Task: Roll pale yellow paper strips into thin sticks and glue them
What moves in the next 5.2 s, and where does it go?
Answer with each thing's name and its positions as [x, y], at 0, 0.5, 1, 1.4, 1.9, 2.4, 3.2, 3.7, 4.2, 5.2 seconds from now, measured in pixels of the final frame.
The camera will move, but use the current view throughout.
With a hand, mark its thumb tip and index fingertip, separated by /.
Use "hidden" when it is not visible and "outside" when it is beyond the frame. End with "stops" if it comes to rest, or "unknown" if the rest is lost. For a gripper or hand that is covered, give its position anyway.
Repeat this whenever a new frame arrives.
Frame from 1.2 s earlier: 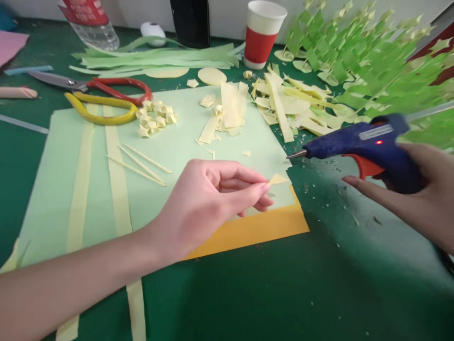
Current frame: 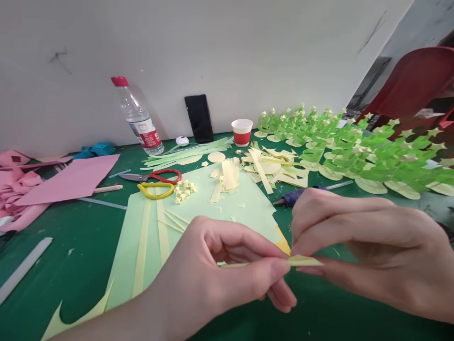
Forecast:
rolled pale yellow paper stick: [277, 262] [275, 296] [273, 303] [267, 296] [270, 297] [268, 289] [259, 269] [263, 259] [267, 254] [272, 207]
left hand: [288, 265]/[305, 280] [283, 304]/[323, 334] [275, 317]/outside [275, 308]/outside [273, 300]/outside [274, 297]/outside [273, 277]/[275, 307] [273, 262]/[255, 310] [274, 252]/[273, 286] [234, 201]/[225, 240]
right hand: [295, 266]/[296, 270] [296, 298]/[307, 323] [297, 333]/[301, 330] [287, 321]/[294, 324] [279, 312]/[292, 326] [283, 302]/[289, 318] [286, 289]/[283, 284] [286, 259]/[282, 280] [318, 260]/[293, 275] [318, 213]/[308, 220]

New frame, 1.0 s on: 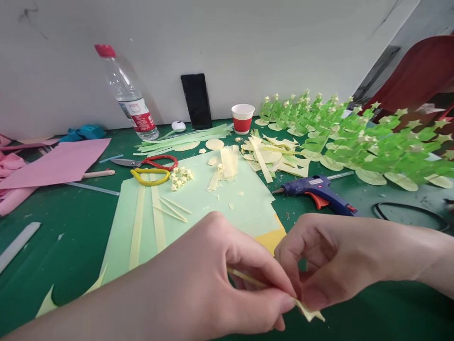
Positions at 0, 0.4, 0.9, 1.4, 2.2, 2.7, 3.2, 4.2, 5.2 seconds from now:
rolled pale yellow paper stick: [273, 289] [266, 282] [268, 282] [267, 274] [258, 255] [264, 245] [269, 239] [283, 186] [280, 194]
left hand: [275, 303]/[306, 335] [274, 294]/[281, 326] [273, 286]/[265, 330] [274, 283]/[266, 330] [274, 263]/[274, 292] [274, 249]/[253, 295] [276, 239]/[273, 272] [236, 183]/[225, 224] [240, 194]/[236, 223]
right hand: [299, 319]/[300, 315] [286, 306]/[293, 308] [277, 297]/[289, 310] [282, 288]/[286, 302] [285, 275]/[283, 270] [290, 245]/[281, 266] [328, 247]/[296, 261] [330, 197]/[316, 205] [325, 200]/[311, 209]

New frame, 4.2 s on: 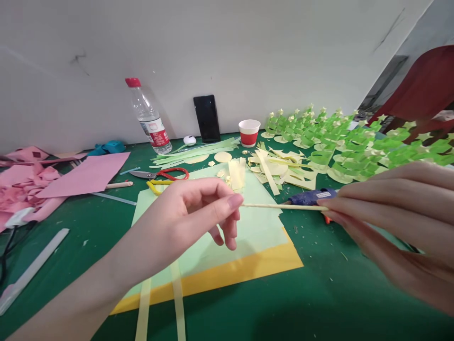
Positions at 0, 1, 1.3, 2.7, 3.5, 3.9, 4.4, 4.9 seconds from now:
rolled pale yellow paper stick: [284, 207] [281, 213] hidden [181, 219] [186, 221] stops
left hand: [245, 200]/[236, 236] [249, 209]/[245, 235] [242, 218]/[237, 241] [191, 216]/[195, 210] [200, 205]/[198, 204] [196, 217]/[196, 214] [198, 213]/[197, 210] [204, 200]/[205, 194]

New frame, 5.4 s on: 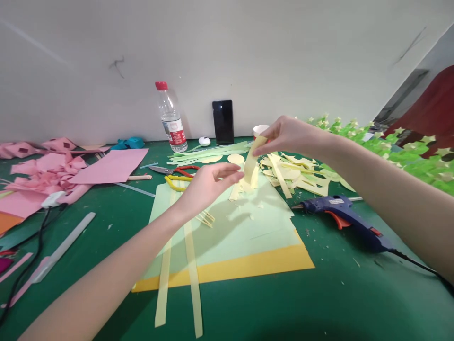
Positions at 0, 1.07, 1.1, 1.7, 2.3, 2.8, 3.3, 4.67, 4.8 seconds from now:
pale yellow paper strip: [252, 159] [334, 237] [334, 237] [322, 239] [312, 237] [300, 257] [289, 263] [287, 256] [289, 257]
left hand: [245, 175]/[243, 170] [288, 213]/[298, 218] [287, 213]/[297, 219] [294, 222]/[302, 232] [297, 227]/[304, 241] [303, 260]/[288, 255] [303, 261]/[279, 259] [309, 256]/[298, 260] [307, 251]/[303, 256]
right hand: [249, 157]/[255, 160] [296, 208]/[306, 238] [296, 208]/[307, 238] [298, 224]/[306, 244] [302, 232]/[304, 248] [308, 244]/[306, 255] [299, 240]/[305, 262] [298, 235]/[300, 251] [297, 228]/[299, 246]

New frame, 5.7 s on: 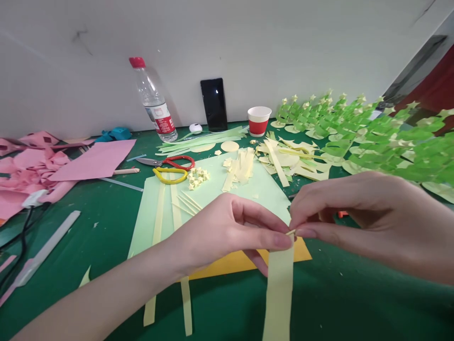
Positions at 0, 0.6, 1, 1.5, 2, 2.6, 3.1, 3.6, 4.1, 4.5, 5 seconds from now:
pale yellow paper strip: [280, 284] [291, 283] [297, 286] [297, 288] [288, 283] [294, 270] [289, 255] [292, 207] [272, 227] [261, 229] [267, 217]
left hand: [295, 248]/[316, 248] [333, 247]/[325, 261] [320, 258]/[317, 251] [303, 260]/[320, 263] [314, 267]/[319, 264] [311, 254]/[324, 273] [324, 275]/[308, 257] [317, 253]/[300, 233] [331, 264]/[294, 247] [317, 256]/[282, 251] [282, 218]/[300, 240]
right hand: [289, 223]/[298, 244] [287, 227]/[295, 240] [292, 225]/[298, 245] [294, 233]/[306, 251] [296, 232]/[303, 248] [304, 227]/[314, 243] [302, 230]/[306, 248] [288, 206]/[289, 213] [294, 253]/[296, 267] [285, 238]/[292, 267] [288, 225]/[293, 254]

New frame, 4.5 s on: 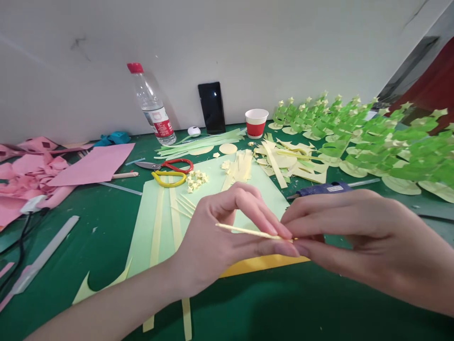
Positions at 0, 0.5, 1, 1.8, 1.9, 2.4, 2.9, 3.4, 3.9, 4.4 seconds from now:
pale yellow paper strip: [257, 233] [262, 221] [261, 223] [282, 189] [281, 191] [289, 196] [293, 200] [291, 196] [299, 196] [299, 196]
left hand: [311, 259]/[276, 255] [277, 221]/[293, 244] [280, 220]/[282, 235] [248, 183]/[250, 224] [251, 183]/[251, 222] [257, 198]/[262, 224] [262, 197]/[262, 224] [269, 203]/[256, 216] [263, 198]/[264, 204] [262, 196]/[261, 220]
right hand: [280, 242]/[288, 270] [283, 229]/[288, 258] [291, 223]/[291, 250] [314, 191]/[306, 217] [314, 191]/[304, 217] [321, 192]/[323, 222] [328, 192]/[317, 222] [335, 196]/[323, 220] [344, 195]/[323, 203] [334, 199]/[324, 213]

